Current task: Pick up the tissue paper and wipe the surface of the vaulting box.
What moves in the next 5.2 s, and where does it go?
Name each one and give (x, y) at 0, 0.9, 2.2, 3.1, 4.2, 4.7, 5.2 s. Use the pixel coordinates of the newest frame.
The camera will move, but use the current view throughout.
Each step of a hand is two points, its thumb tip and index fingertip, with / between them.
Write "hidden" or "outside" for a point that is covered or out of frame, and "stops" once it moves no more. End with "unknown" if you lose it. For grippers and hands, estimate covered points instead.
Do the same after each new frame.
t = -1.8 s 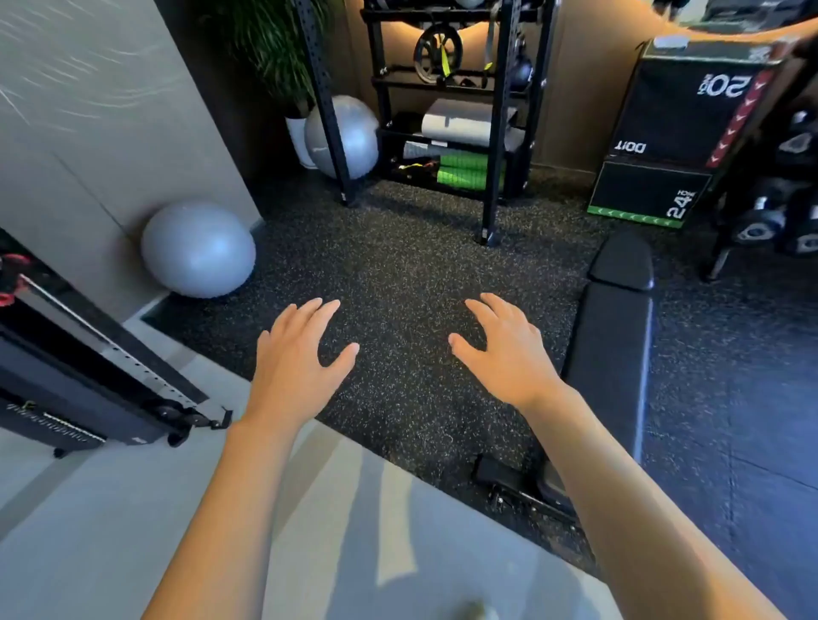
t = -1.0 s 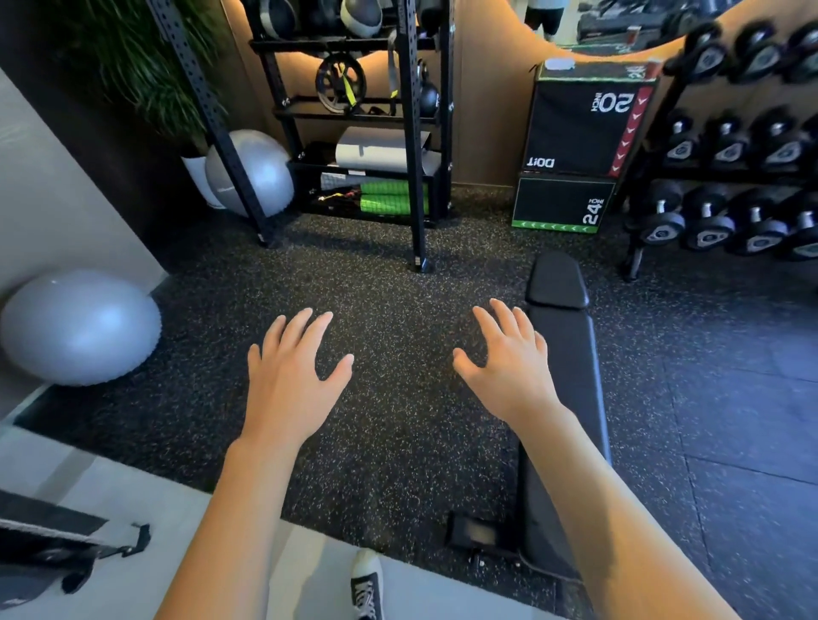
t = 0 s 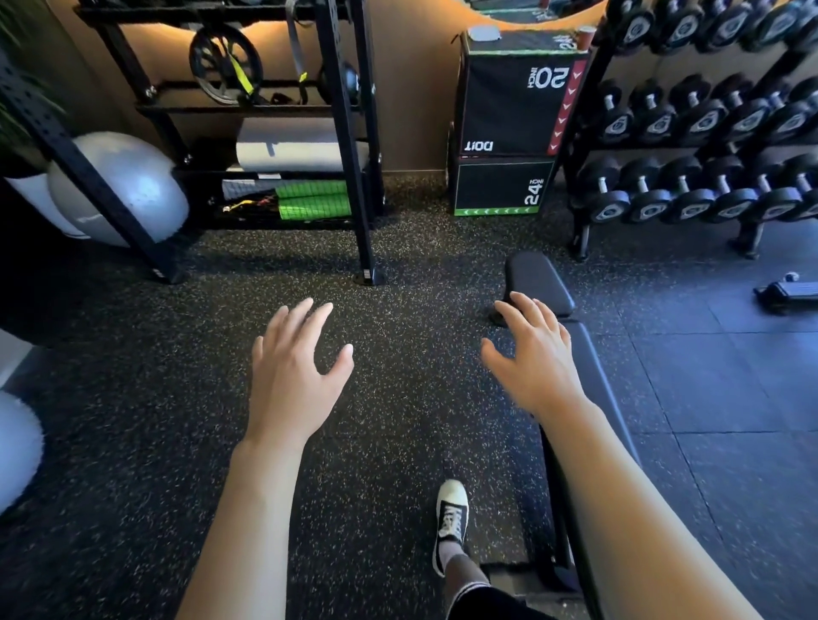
left hand: (346, 345)/(326, 305) (428, 159)/(416, 134) (437, 56)/(433, 43) (465, 23)/(462, 11) (475, 2)/outside (479, 2)/outside (476, 8)/(474, 2)
right hand: (484, 339)/(500, 301) (510, 176)/(523, 158) (486, 76)/(498, 68) (512, 37)/(521, 32) (510, 13)/(516, 10) (506, 12)/(510, 8) (486, 18)/(489, 17)

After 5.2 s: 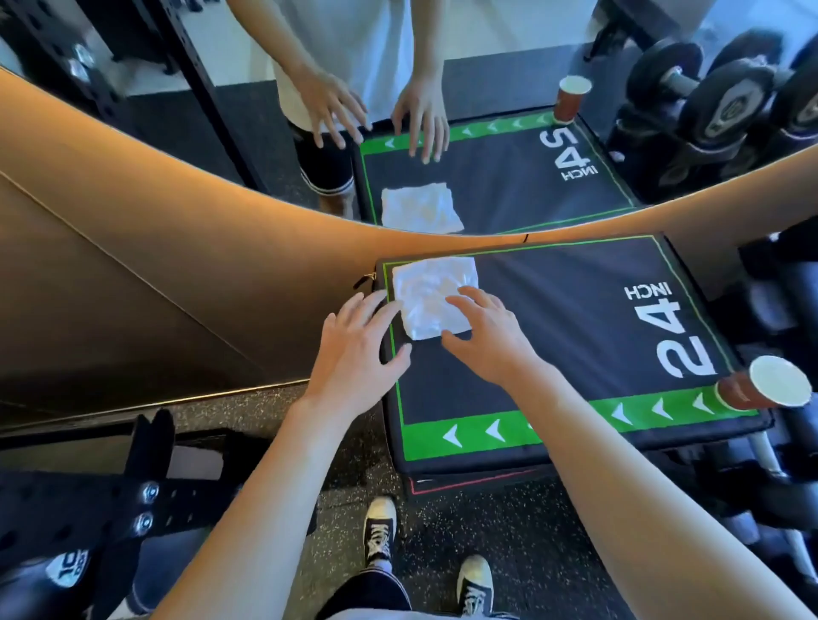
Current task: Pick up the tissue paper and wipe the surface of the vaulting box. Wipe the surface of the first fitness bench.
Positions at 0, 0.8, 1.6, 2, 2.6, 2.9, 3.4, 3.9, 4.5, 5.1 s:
white tissue paper: (432, 294) (434, 299) (517, 406) (504, 411) (496, 428) (521, 437) (624, 468) (689, 608) outside outside
left hand: (406, 342)/(398, 302) (415, 335)/(421, 319) (477, 431)/(498, 412) (452, 434)/(464, 408) (451, 447)/(462, 414) (465, 445)/(478, 412) (552, 458)/(570, 427) (610, 533)/(653, 515) outside outside
right hand: (445, 333)/(450, 301) (439, 322)/(448, 304) (519, 443)/(532, 421) (488, 436)/(495, 383) (489, 430)/(505, 420) (516, 428)/(533, 429) (625, 460)/(652, 487) (697, 595)/outside outside unknown

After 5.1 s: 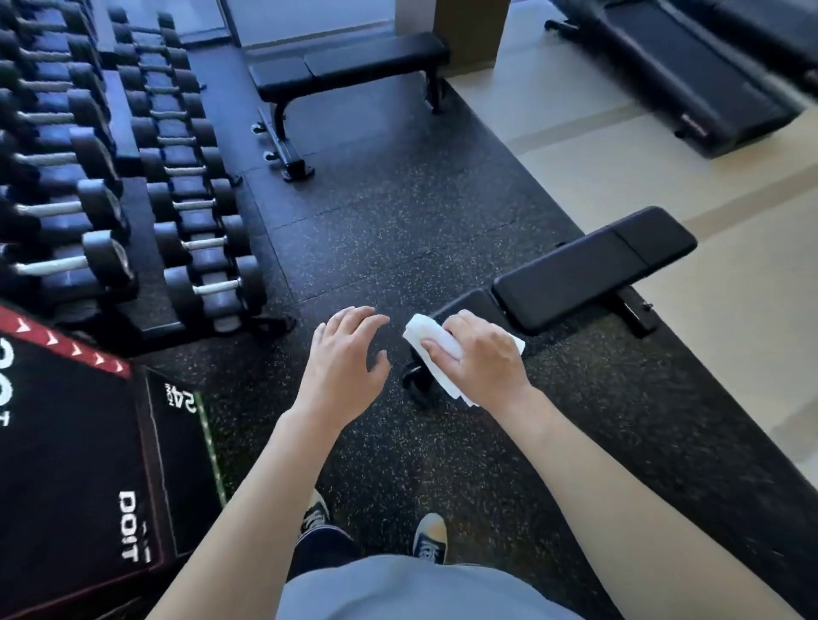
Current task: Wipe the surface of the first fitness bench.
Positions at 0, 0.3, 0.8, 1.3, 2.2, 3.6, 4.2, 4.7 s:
white tissue paper: (436, 344) (481, 320) (512, 258) (533, 223) (503, 279) (429, 345) (421, 355) (424, 349)
left hand: (381, 354)/(383, 320) (430, 325)/(435, 293) (462, 253)/(469, 228) (476, 229)/(475, 205) (467, 295)/(452, 276) (438, 365)/(415, 338) (430, 371)/(404, 345) (429, 371)/(413, 350)
right hand: (429, 339)/(452, 341) (474, 313)/(498, 319) (508, 248)/(528, 257) (532, 213)/(544, 224) (502, 273)/(506, 275) (422, 347)/(421, 345) (418, 359)/(417, 358) (420, 351)/(414, 348)

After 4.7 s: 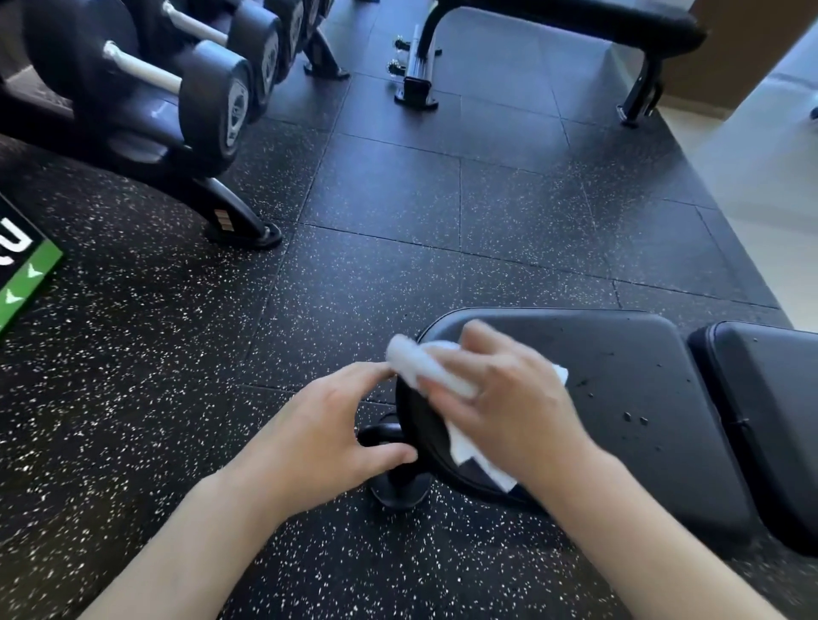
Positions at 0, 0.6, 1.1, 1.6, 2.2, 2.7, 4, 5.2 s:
white tissue paper: (441, 377) (519, 351) (523, 429) (608, 341) (543, 343) (564, 364) (680, 454) (571, 390)
left hand: (415, 456)/(408, 366) (440, 451)/(424, 342) (503, 439)/(496, 374) (512, 405)/(513, 364) (490, 382)/(497, 362) (516, 405)/(528, 376) (548, 413)/(555, 399) (473, 385)/(488, 368)
right hand: (423, 374)/(413, 357) (498, 336)/(498, 331) (507, 420)/(508, 416) (595, 317)/(594, 326) (525, 318)/(524, 323) (543, 350)/(536, 342) (671, 436)/(663, 428) (548, 372)/(544, 356)

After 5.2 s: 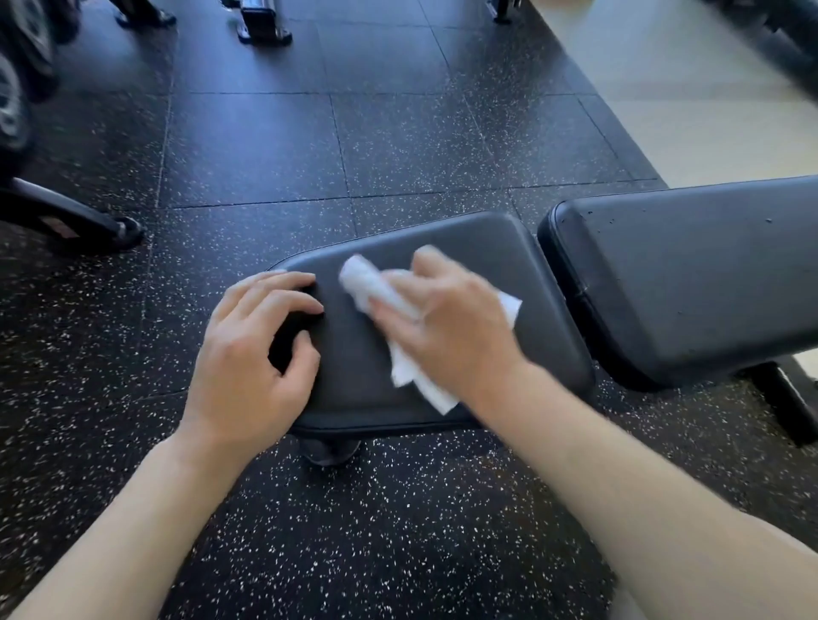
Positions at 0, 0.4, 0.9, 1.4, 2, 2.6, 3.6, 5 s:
white tissue paper: (396, 309) (340, 333) (328, 330) (314, 324) (361, 264) (389, 269) (388, 283) (505, 301)
left hand: (302, 333)/(317, 311) (291, 341)/(298, 298) (281, 338)/(275, 283) (272, 381)/(244, 297) (272, 436)/(227, 314) (277, 413)/(247, 312) (314, 329)/(337, 303) (450, 333)/(450, 293)
right hand: (366, 299)/(363, 284) (317, 330)/(319, 319) (302, 329)/(300, 314) (286, 324)/(288, 319) (323, 242)/(334, 248) (364, 255)/(367, 258) (368, 278)/(364, 273) (492, 299)/(485, 295)

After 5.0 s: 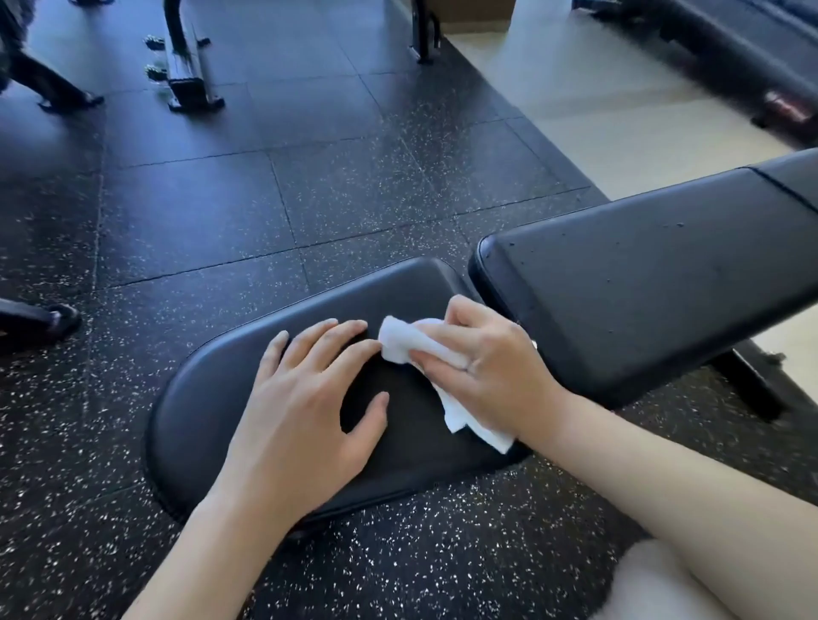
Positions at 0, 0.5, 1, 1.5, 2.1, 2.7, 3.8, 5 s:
white tissue paper: (432, 353) (393, 268) (416, 430) (467, 359) (403, 286) (388, 277) (310, 329) (359, 269)
left hand: (379, 398)/(378, 353) (332, 397)/(348, 394) (245, 418)/(272, 398) (244, 429)/(263, 399) (236, 424)/(260, 390) (227, 424)/(244, 406) (251, 411)/(260, 372) (309, 389)/(285, 328)
right hand: (419, 353)/(412, 349) (381, 259)/(390, 274) (408, 426)/(406, 409) (455, 345)/(456, 339) (387, 270)/(400, 295) (367, 258)/(391, 281) (292, 330)/(299, 329) (343, 268)/(348, 272)

